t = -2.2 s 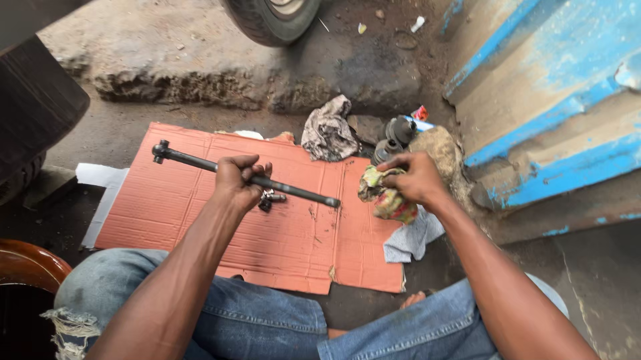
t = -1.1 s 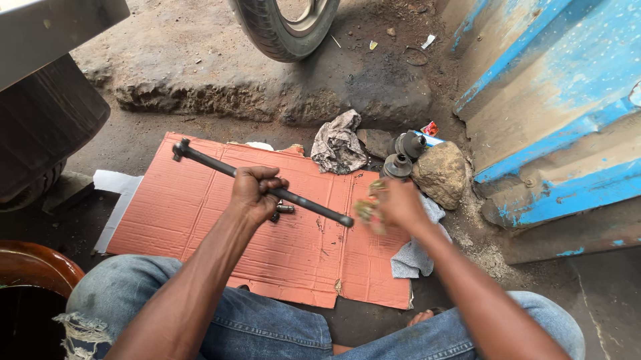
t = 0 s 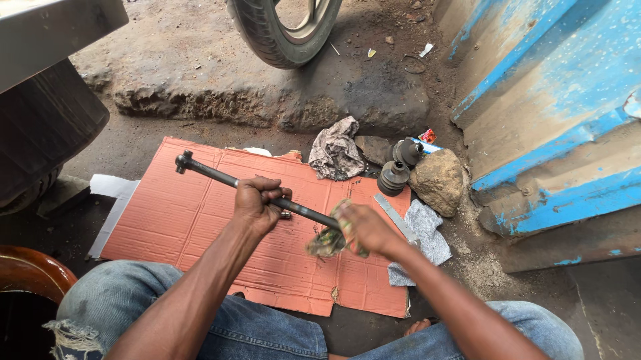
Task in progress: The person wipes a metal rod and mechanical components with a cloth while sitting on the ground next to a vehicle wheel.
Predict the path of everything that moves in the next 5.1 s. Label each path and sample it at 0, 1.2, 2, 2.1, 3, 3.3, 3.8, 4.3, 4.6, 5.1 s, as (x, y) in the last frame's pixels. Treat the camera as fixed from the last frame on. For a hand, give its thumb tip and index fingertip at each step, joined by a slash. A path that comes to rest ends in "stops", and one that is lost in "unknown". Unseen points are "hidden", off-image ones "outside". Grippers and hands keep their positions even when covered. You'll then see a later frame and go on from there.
dark metal rod with eye ends: (268, 196) (282, 204) (267, 192) (258, 189) (315, 159) (324, 158) (325, 167) (349, 144) (367, 218) (371, 220)
greasy green and red patterned cloth: (334, 236) (308, 232) (357, 248) (369, 233) (353, 230) (357, 220) (361, 233) (394, 188) (415, 192) (367, 177)
left hand: (276, 182)/(259, 185) (298, 194)/(293, 196) (265, 174)/(242, 184) (256, 173)/(236, 186) (358, 227)/(352, 245) (340, 229)/(334, 232) (350, 192)/(388, 223) (377, 190)/(363, 153) (412, 189)/(411, 138) (355, 171)/(349, 150)
right hand: (340, 204)/(337, 223) (306, 232)/(320, 215) (355, 201)/(353, 226) (371, 190)/(361, 212) (353, 185)/(350, 212) (357, 179)/(358, 204) (347, 190)/(354, 210) (406, 136)/(401, 150) (417, 124)/(416, 157) (382, 153)/(365, 173)

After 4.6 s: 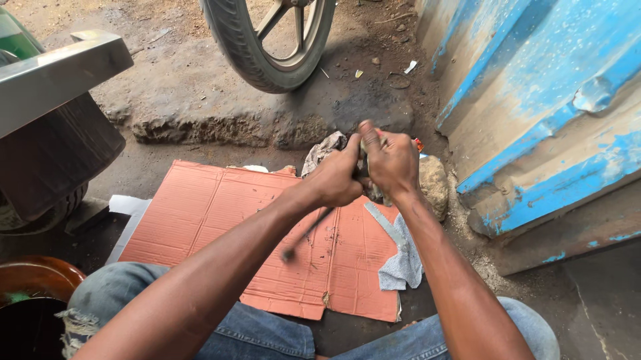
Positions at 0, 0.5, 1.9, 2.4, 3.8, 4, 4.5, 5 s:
dark metal rod with eye ends: (327, 211) (335, 214) (300, 211) (294, 214) (293, 212) (294, 212) (293, 210) (294, 218)
greasy green and red patterned cloth: (369, 185) (330, 176) (323, 184) (314, 201) (305, 208) (305, 211) (309, 213) (346, 209)
left hand: (366, 183)/(363, 138) (317, 170)/(312, 153) (308, 209)/(261, 121) (296, 228)/(256, 142) (296, 236)/(267, 148) (296, 236)/(268, 149) (296, 237)/(267, 148) (272, 181)/(243, 148)
right hand: (362, 124)/(370, 155) (339, 153)/(331, 174) (334, 160)/(319, 178) (314, 193)/(312, 177) (291, 213)/(293, 215) (289, 213)/(292, 217) (296, 203)/(296, 210) (335, 196)/(346, 191)

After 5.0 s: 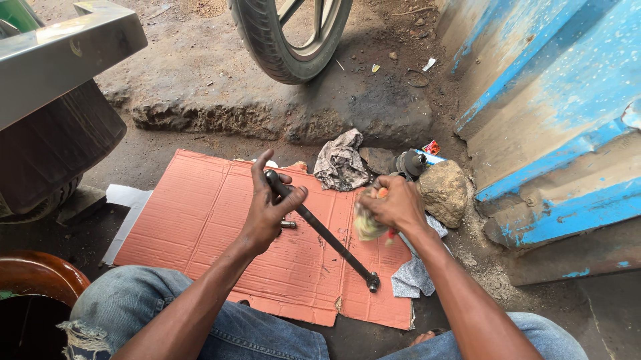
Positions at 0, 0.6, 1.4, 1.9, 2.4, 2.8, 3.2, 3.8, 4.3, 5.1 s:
dark metal rod with eye ends: (322, 231) (308, 216) (321, 231) (313, 216) (326, 214) (284, 224) (274, 218) (259, 208) stops
greasy green and red patterned cloth: (372, 218) (303, 213) (317, 242) (334, 262) (342, 258) (312, 250) (328, 275) (321, 240) (323, 225) (350, 268)
left hand: (302, 190)/(267, 151) (268, 171)/(275, 179) (226, 151)/(242, 173) (317, 220)/(326, 226) (268, 202)/(278, 187) (287, 196)/(273, 203) (272, 188)/(255, 194) (257, 180)/(244, 186) (251, 182)/(239, 191) (265, 183)/(247, 195)
right hand: (361, 204)/(371, 199) (296, 227)/(305, 205) (316, 239)/(325, 235) (330, 249)/(328, 250) (342, 246)/(339, 244) (310, 257)/(317, 244) (320, 268)/(316, 264) (313, 258)/(319, 239) (318, 238)/(333, 223) (339, 240)/(350, 248)

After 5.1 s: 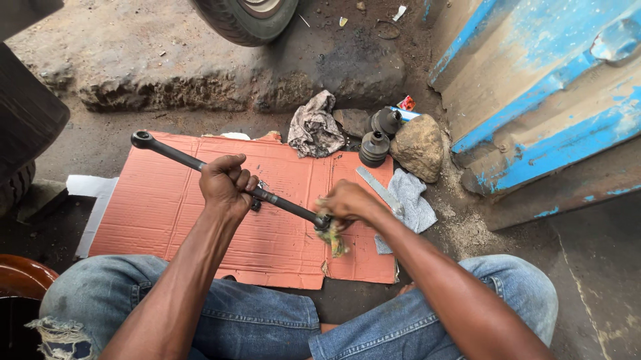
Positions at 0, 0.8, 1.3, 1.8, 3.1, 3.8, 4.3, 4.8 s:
dark metal rod with eye ends: (231, 181) (229, 179) (222, 183) (227, 186) (234, 177) (243, 175) (260, 175) (225, 167)
greasy green and red patterned cloth: (334, 233) (312, 211) (349, 205) (306, 220) (318, 191) (319, 206) (324, 213) (333, 189)
left hand: (238, 155)/(219, 169) (229, 154)/(215, 168) (219, 155)/(206, 168) (220, 160)/(209, 169) (229, 169)/(227, 167) (249, 163)/(251, 166) (268, 167)/(253, 163) (233, 158)/(220, 157)
right hand: (320, 207)/(332, 214) (311, 206)/(317, 204) (340, 190)/(347, 196) (304, 206)/(300, 196) (324, 199)/(334, 169) (330, 181)/(323, 158) (339, 191)/(334, 170) (338, 175)/(332, 165)

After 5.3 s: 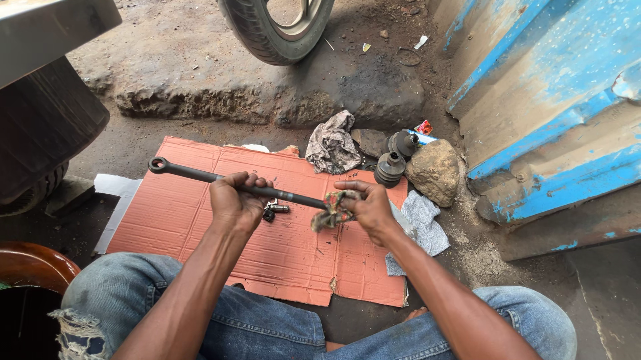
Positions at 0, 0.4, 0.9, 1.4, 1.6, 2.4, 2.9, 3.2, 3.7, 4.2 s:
dark metal rod with eye ends: (249, 188) (252, 188) (243, 186) (246, 191) (245, 192) (247, 190) (250, 196) (251, 197) (247, 196) (236, 196)
greasy green and red patterned cloth: (333, 210) (337, 223) (352, 201) (321, 217) (321, 223) (346, 212) (328, 237) (320, 247) (329, 222) (333, 242)
left hand: (245, 175)/(241, 178) (246, 176)/(242, 179) (231, 168)/(223, 173) (240, 166)/(231, 177) (240, 165)/(231, 177) (242, 163)/(232, 176) (242, 160)/(231, 179) (248, 160)/(237, 178) (254, 170)/(241, 179) (243, 174)/(231, 182)
right hand: (341, 202)/(336, 186) (344, 212)/(333, 190) (359, 188)/(352, 186) (330, 229)/(319, 206) (321, 236)/(315, 227) (346, 203)/(344, 200) (328, 245)/(325, 232) (331, 251)/(324, 244) (326, 217)/(340, 216) (345, 218)/(356, 203)

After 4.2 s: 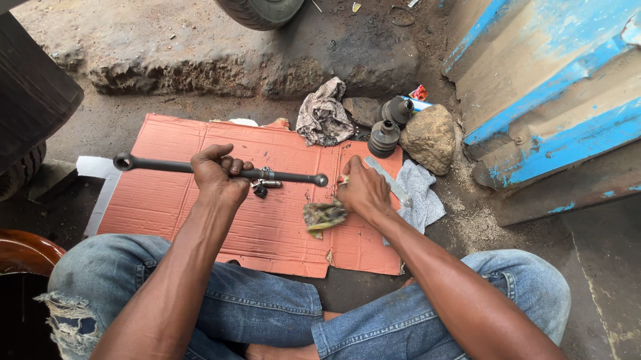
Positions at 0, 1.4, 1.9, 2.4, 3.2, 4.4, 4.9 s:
dark metal rod with eye ends: (222, 171) (226, 172) (223, 176) (220, 176) (229, 182) (234, 181) (226, 181)
greasy green and red patterned cloth: (325, 215) (315, 204) (292, 190) (302, 209) (318, 200) (315, 189) (313, 187)
left hand: (228, 148)/(216, 157) (223, 149)/(216, 156) (216, 151)/(212, 160) (210, 150)/(205, 166) (227, 156)/(217, 166) (227, 154)/(218, 162) (217, 158)/(211, 161)
right hand: (337, 191)/(348, 175) (317, 199)/(317, 187) (327, 177)/(317, 191) (338, 187)/(342, 177) (312, 210)/(306, 198) (322, 177)/(312, 163) (320, 192)/(315, 165)

